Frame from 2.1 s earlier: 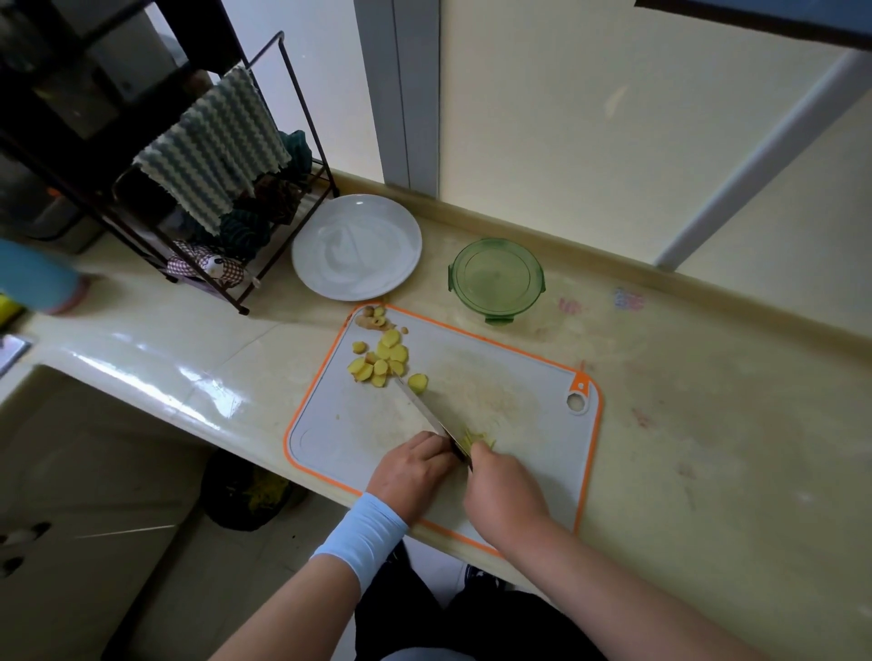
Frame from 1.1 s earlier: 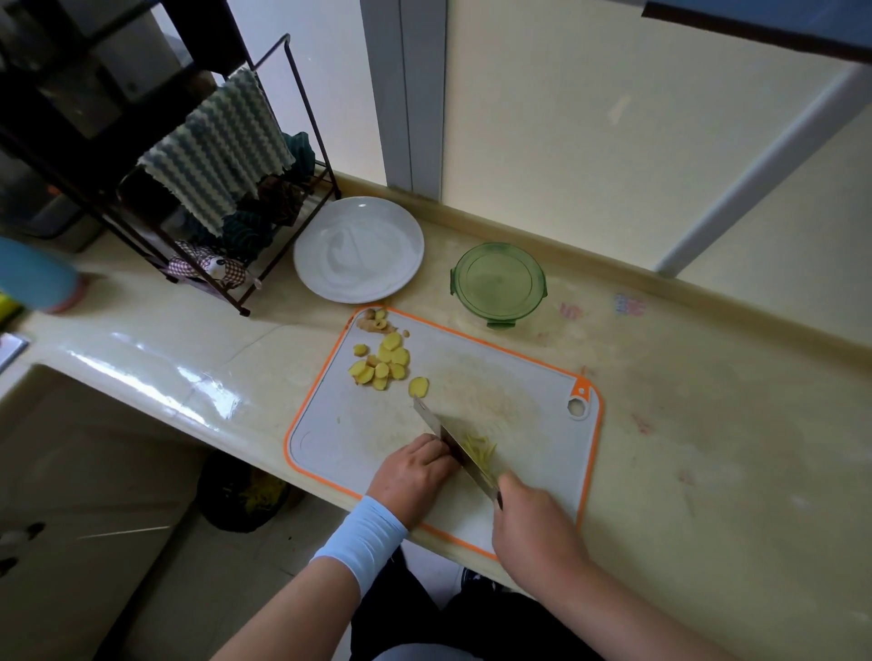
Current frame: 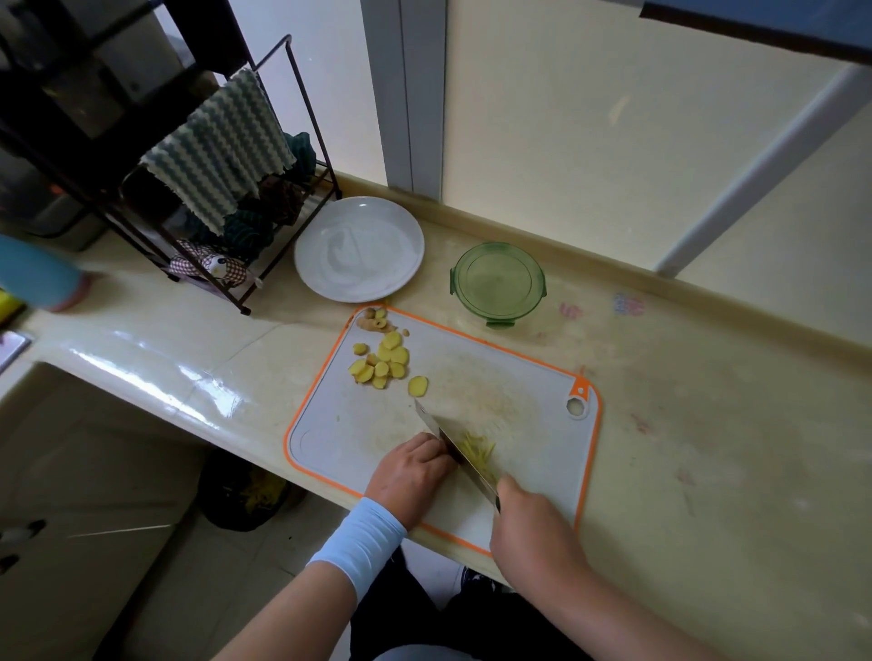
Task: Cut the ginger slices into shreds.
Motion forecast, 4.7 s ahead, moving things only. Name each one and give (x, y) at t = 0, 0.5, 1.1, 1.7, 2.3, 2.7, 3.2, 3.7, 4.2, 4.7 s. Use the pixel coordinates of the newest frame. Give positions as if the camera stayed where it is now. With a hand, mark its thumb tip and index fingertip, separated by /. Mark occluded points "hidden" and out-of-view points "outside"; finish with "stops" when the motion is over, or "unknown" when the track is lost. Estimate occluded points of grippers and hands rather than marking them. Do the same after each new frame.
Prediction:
kitchen knife: (458, 455) (439, 433) (430, 424) (443, 443) (429, 428) (442, 444) (445, 442) (463, 428) (460, 430) (458, 433)
small round ginger slice: (379, 382) (379, 382) (379, 382) (379, 382) (383, 389) (395, 399) (396, 401) (410, 403) (411, 412) (426, 390)
right hand: (506, 507)/(501, 505) (485, 485)/(483, 484) (473, 476)/(470, 469) (496, 496)/(482, 478) (477, 475)/(468, 466) (486, 491)/(479, 487) (484, 488)/(489, 490) (514, 464)/(529, 476) (511, 463)/(528, 476) (526, 461)/(526, 465)

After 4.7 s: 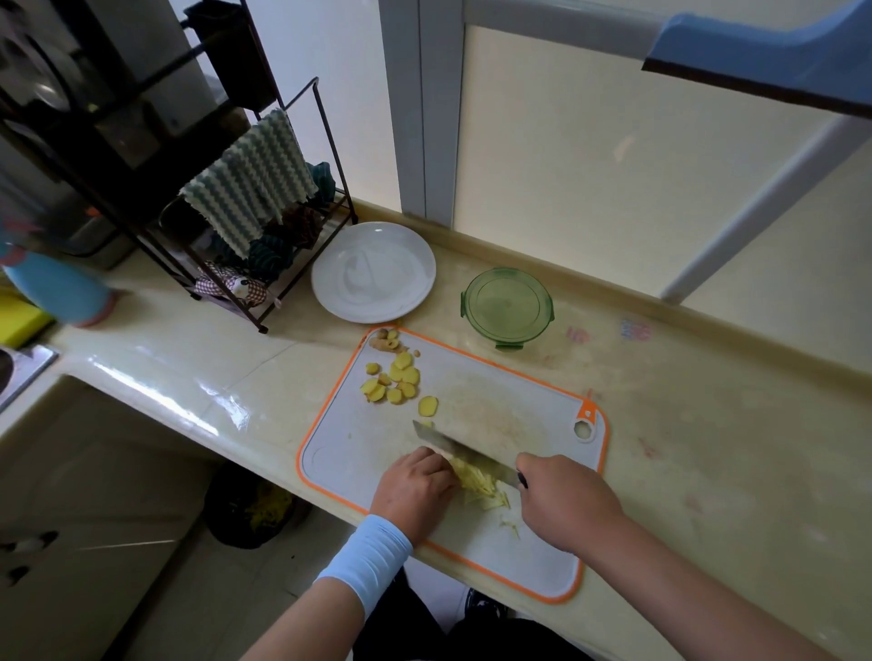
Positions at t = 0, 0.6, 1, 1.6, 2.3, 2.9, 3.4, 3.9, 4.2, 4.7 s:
kitchen knife: (467, 454) (476, 418) (464, 474) (445, 453) (465, 475) (442, 451) (454, 470) (426, 446) (454, 472) (425, 440)
small round ginger slice: (437, 410) (453, 387) stops
oval ginger slice: (428, 406) (432, 378) stops
bunch of ginger slices and shreds: (476, 481) (475, 477) (480, 476) (479, 471) (482, 474) (479, 469) (477, 474) (474, 464) (478, 473) (474, 461)
right hand: (534, 483)/(534, 487) (528, 459)/(531, 464) (512, 518)/(512, 524) (487, 501)/(485, 504) (508, 522)/(512, 531) (484, 502)/(482, 501) (508, 521)/(499, 519) (476, 486)/(467, 483) (505, 522)/(499, 525) (470, 482)/(466, 483)

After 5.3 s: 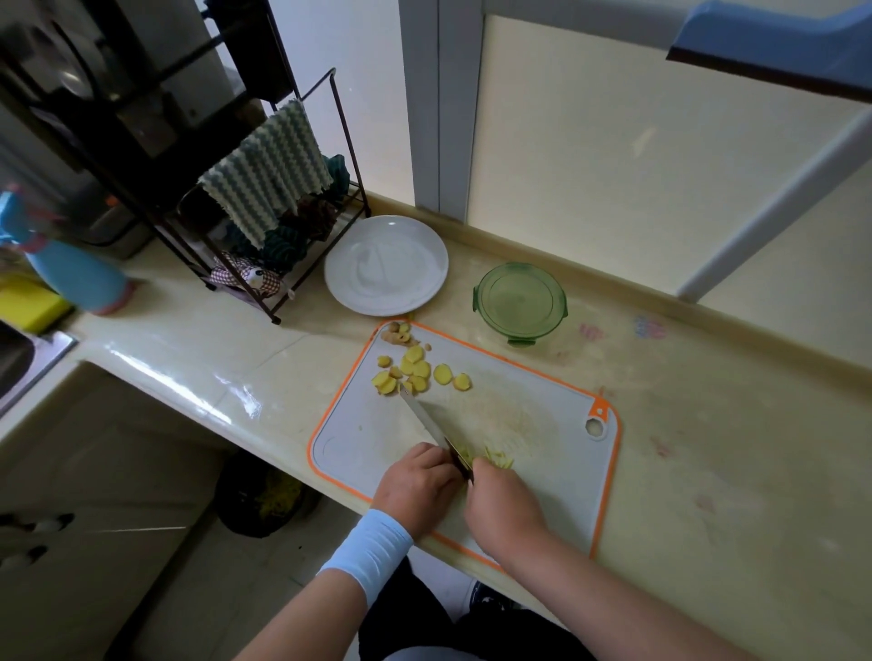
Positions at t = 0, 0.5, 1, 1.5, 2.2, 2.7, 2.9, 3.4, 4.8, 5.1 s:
kitchen knife: (436, 432) (458, 459) (438, 440) (440, 439) (449, 451) (450, 450) (455, 460) (441, 441) (430, 433) (445, 449)
right hand: (478, 480)/(473, 480) (503, 508)/(501, 515) (476, 476)/(477, 474) (474, 480)/(476, 488) (486, 497)/(486, 501) (486, 491)/(490, 499) (493, 502)/(491, 505) (476, 482)/(481, 489) (465, 471)/(469, 480) (482, 491)/(488, 499)

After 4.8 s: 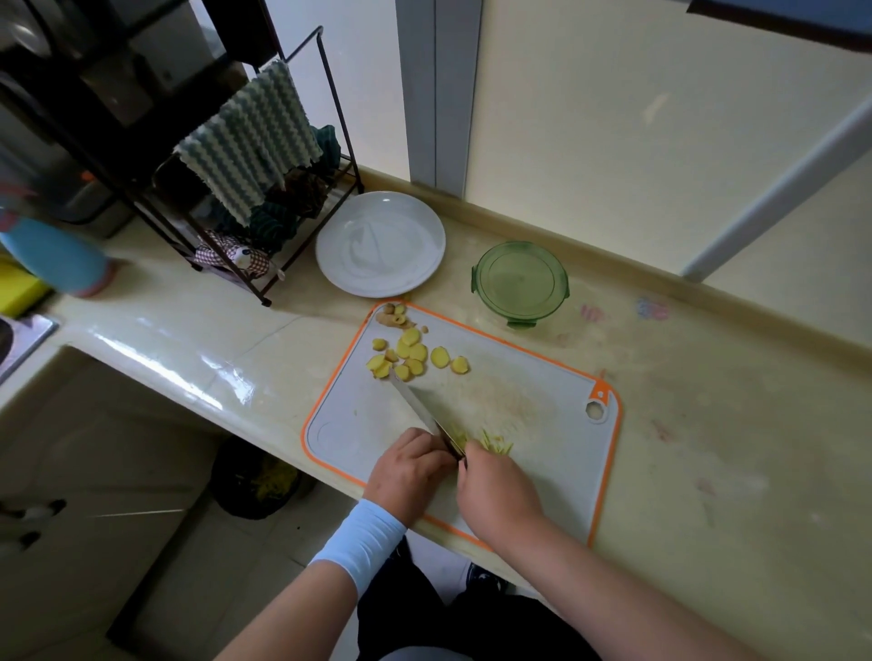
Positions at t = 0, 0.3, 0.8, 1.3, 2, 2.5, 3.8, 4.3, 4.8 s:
kitchen knife: (428, 418) (443, 435) (426, 422) (442, 437) (440, 438) (422, 422) (418, 422) (439, 443) (424, 428)
right hand: (464, 457)/(468, 465) (482, 478)/(487, 485) (466, 466)/(465, 469) (481, 483)/(484, 489) (480, 484)/(484, 491) (465, 464)/(467, 464) (464, 471)/(460, 467) (487, 491)/(486, 494) (468, 476)/(466, 476)

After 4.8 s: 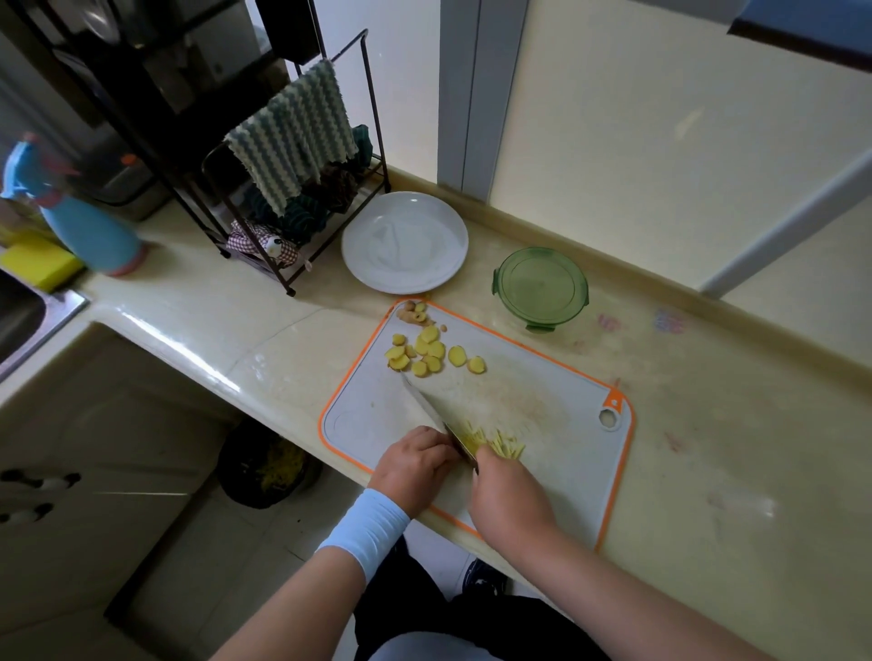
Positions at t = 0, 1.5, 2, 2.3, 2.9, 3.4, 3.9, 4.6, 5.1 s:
kitchen knife: (440, 423) (430, 419) (436, 426) (429, 418) (429, 421) (450, 444) (435, 428) (425, 417) (421, 422)
right hand: (481, 472)/(480, 472) (472, 468)/(472, 469) (474, 478)/(476, 475) (472, 469)/(471, 468) (472, 475)/(472, 472) (502, 500)/(492, 492) (482, 480)/(481, 478) (471, 467)/(469, 467) (468, 478)/(467, 470)

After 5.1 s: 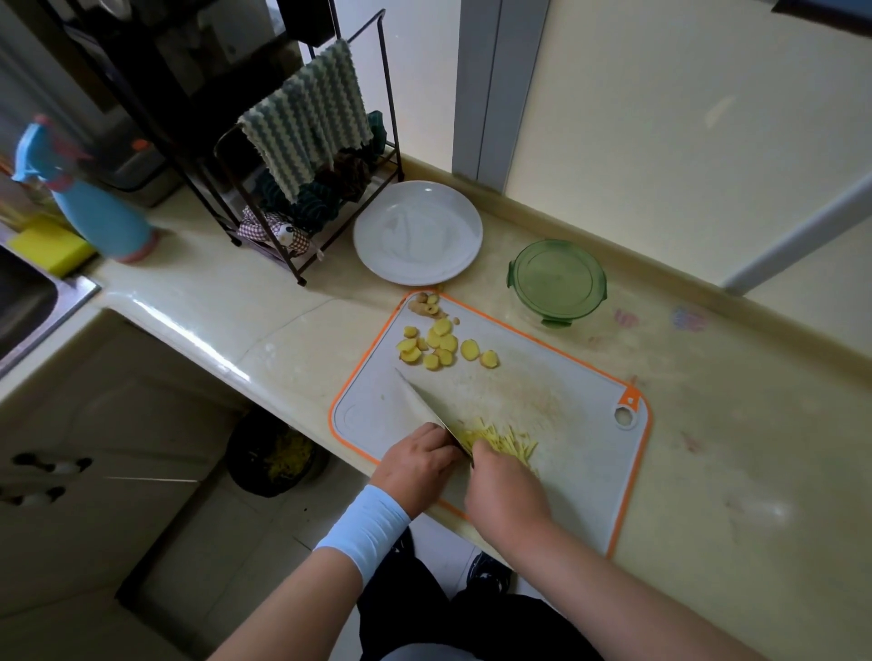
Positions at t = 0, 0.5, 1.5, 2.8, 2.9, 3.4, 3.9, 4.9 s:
kitchen knife: (433, 416) (455, 434) (425, 407) (441, 429) (433, 422) (451, 437) (425, 411) (448, 433)
right hand: (480, 474)/(479, 465) (505, 488)/(501, 487) (475, 461)/(470, 455) (495, 487)/(485, 478) (483, 479)/(476, 468) (501, 494)/(494, 487) (475, 463)/(470, 456) (491, 483)/(492, 489)

